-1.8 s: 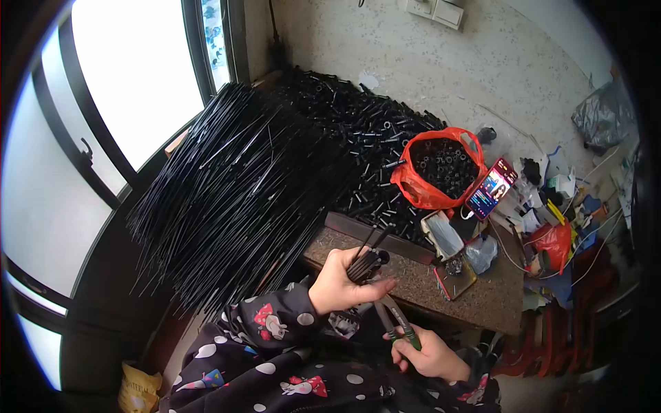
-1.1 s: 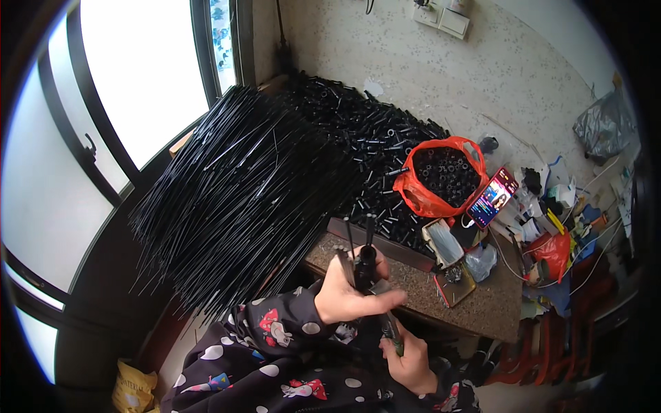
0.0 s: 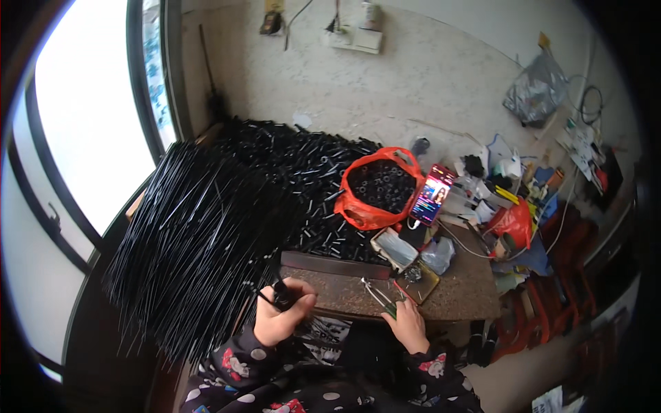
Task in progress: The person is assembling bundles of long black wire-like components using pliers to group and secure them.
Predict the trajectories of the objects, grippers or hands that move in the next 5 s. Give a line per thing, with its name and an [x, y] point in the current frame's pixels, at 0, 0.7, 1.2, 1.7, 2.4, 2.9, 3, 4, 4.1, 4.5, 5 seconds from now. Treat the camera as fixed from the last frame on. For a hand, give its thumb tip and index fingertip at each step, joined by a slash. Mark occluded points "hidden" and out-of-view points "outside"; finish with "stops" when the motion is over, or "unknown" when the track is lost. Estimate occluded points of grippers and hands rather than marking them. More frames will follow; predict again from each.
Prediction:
black umbrella rib bundle with hub: [280, 296] [392, 324] [362, 330] [378, 304] [404, 287] [367, 306] [359, 318] [357, 325] [359, 322] [358, 320] [351, 327]
black plastic ring cap: hidden hidden hidden hidden hidden hidden hidden [366, 298] [369, 294] [365, 294] [351, 300]
left hand: [312, 298]/[312, 294] [288, 307]/[308, 307] [353, 322]/[351, 313] [383, 298]/[374, 295] [372, 197]/[373, 194] [365, 273]/[372, 266] [354, 285]/[358, 279] [360, 313]/[356, 305] [364, 310]/[361, 301] [355, 300]/[355, 292] [353, 304]/[353, 291]
right hand: [386, 314]/[399, 308] [518, 312]/[507, 288] [396, 314]/[393, 306] [394, 293]/[395, 288] [412, 274]/[409, 268] [383, 291]/[378, 285] [373, 301]/[370, 293] [367, 306]/[368, 290] [368, 304]/[370, 289] [364, 301]/[365, 286] [354, 310]/[361, 301]

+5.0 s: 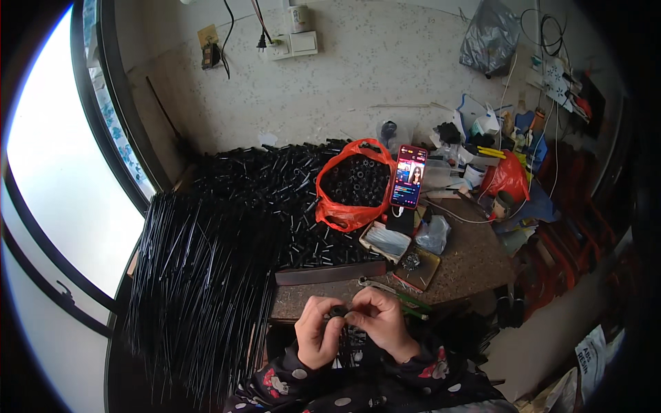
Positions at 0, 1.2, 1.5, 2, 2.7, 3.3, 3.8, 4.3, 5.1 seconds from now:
green-handled pliers: [396, 294] [388, 300] [360, 318] [349, 344] [351, 337] [368, 317] [362, 338] [382, 273] [414, 260]
black umbrella rib bundle with hub: [345, 337] [330, 334] [296, 317] [291, 326] [301, 316] [300, 316] [304, 320] [303, 316] [324, 314]
black plastic ring cap: [338, 311] [325, 322] [319, 320] [309, 316] [294, 309] [297, 308] [301, 313] [298, 310] [319, 308]
left hand: [339, 314]/[337, 302] [346, 328]/[345, 329] [284, 283]/[311, 277] [280, 299]/[318, 296] [327, 320]/[320, 295] [335, 331]/[320, 296] [335, 321]/[323, 306] [330, 310]/[318, 289] [350, 313]/[345, 299]
right hand: [344, 319]/[350, 308] [408, 323]/[402, 306] [379, 349]/[385, 340] [383, 358]/[377, 369] [357, 358]/[357, 335] [380, 326]/[381, 298] [368, 364]/[353, 346] [387, 289]/[391, 289] [417, 269]/[419, 260]

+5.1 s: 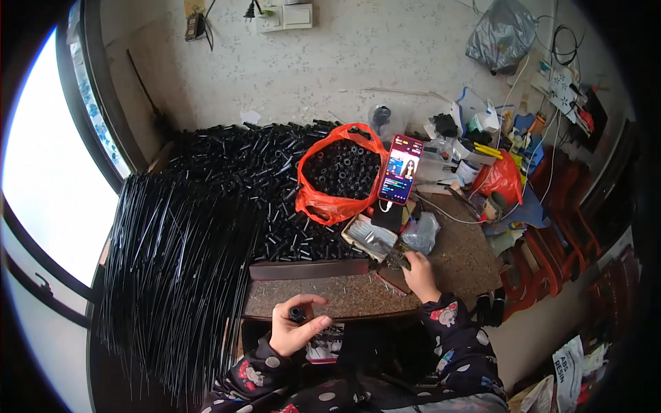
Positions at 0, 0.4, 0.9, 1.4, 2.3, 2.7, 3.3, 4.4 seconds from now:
green-handled pliers: [399, 257] [392, 271] [388, 293] [396, 317] [337, 339] [322, 346] [323, 350] [359, 292]
black umbrella rib bundle with hub: [301, 319] [310, 327] [302, 341] [293, 354] [267, 328] [247, 331] [260, 336] [434, 262]
black plastic ring cap: [295, 313] [314, 319] [311, 330] [310, 337] [275, 318] [260, 318] [264, 327] hidden
left hand: [329, 320]/[324, 303] [350, 327]/[336, 288] [348, 341]/[324, 295] [342, 358]/[341, 300] [304, 318]/[297, 308] [295, 329]/[286, 306] [296, 324]/[293, 318] [239, 265]/[221, 220]
right hand: [402, 268]/[404, 259] [341, 309]/[351, 300] [326, 334]/[337, 321] [317, 344]/[346, 315] [350, 360]/[346, 351] [332, 361]/[322, 341] [330, 364]/[323, 340] [426, 296]/[436, 280]

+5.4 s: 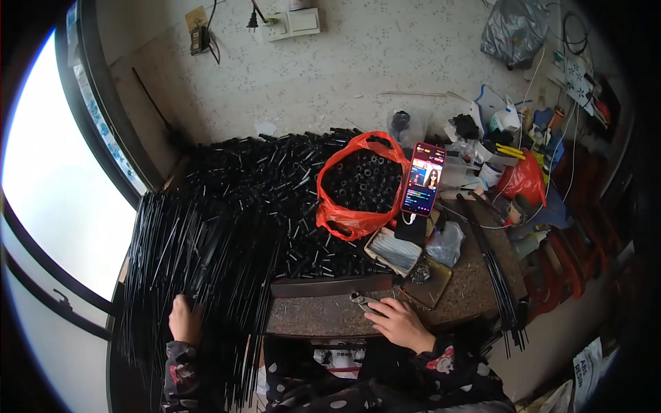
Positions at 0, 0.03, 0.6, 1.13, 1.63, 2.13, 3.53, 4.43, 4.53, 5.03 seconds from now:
bunch of black umbrella ribs: [196, 284] [198, 285] [164, 256] [226, 109] [301, 224] [342, 269] [332, 270] [350, 314] [340, 311] [347, 306]
left hand: [196, 306]/[186, 305] [199, 308]/[189, 307] [167, 278]/[162, 288] [222, 139]/[225, 152] [313, 249]/[309, 233] [222, 317]/[215, 315] [335, 260]/[346, 259] [355, 340]/[360, 326] [349, 336]/[349, 316] [346, 348]/[357, 342]
right hand: [378, 326]/[372, 317] [379, 325]/[372, 317] [392, 318]/[384, 312] [396, 315]/[389, 310] [340, 341]/[352, 295] [356, 331]/[346, 327] [352, 341]/[349, 332] [372, 237]/[353, 243] [378, 239]/[339, 246] [360, 270]/[343, 285]

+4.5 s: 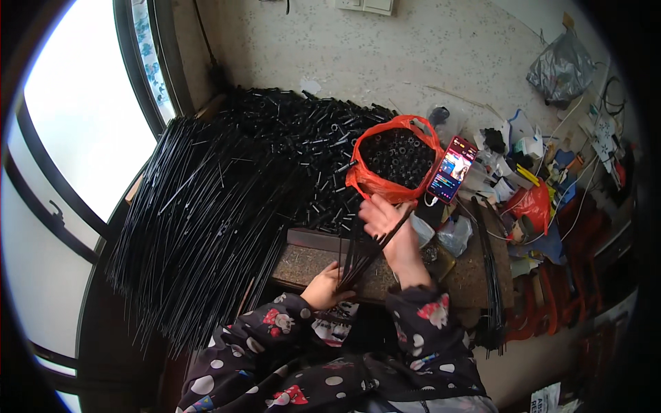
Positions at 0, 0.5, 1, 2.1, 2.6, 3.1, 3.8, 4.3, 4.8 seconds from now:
bunch of black umbrella ribs: [353, 271] [357, 269] [345, 281] [347, 266] [343, 262] [352, 257] [346, 251] [342, 262] [345, 264]
thin metal wire: hidden hidden hidden hidden hidden hidden [380, 265] [378, 276] [362, 336]
left hand: [354, 299]/[359, 278] [347, 310]/[359, 306] [346, 314]/[357, 308] [354, 307]/[366, 293] [351, 307]/[360, 295] [363, 304]/[376, 295] [370, 275]/[376, 266] [373, 291]/[379, 278] [374, 300]/[383, 281]
right hand: [414, 206]/[372, 206] [380, 237]/[358, 249] [366, 244]/[358, 250] [360, 282]/[348, 277] [362, 301]/[352, 287] [404, 222]/[405, 223] [395, 272]/[389, 262] [395, 287]/[387, 275] [375, 288]/[362, 274]

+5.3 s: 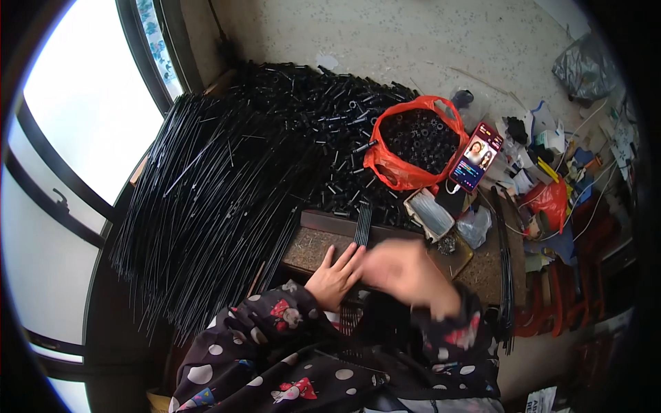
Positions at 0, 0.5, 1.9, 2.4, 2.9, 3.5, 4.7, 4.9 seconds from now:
thin metal wire: [362, 366] hidden [345, 355] [351, 357] hidden hidden [359, 381] [359, 383]
thin metal wire: hidden hidden [388, 225] [384, 229] [379, 227] [372, 216] [369, 228] [365, 227]
left hand: [353, 298]/[374, 261] [346, 295]/[366, 272] [346, 309]/[366, 273] [346, 313]/[367, 274] [347, 316]/[368, 275] [341, 309]/[367, 273] [343, 319]/[367, 284] [341, 322]/[367, 285]
right hand: [387, 270]/[381, 265] [430, 217]/[430, 214] [408, 229]/[405, 226] [403, 231]/[399, 228] [400, 232]/[397, 230] [396, 212]/[400, 209] [392, 232]/[388, 228] [387, 229]/[384, 225]

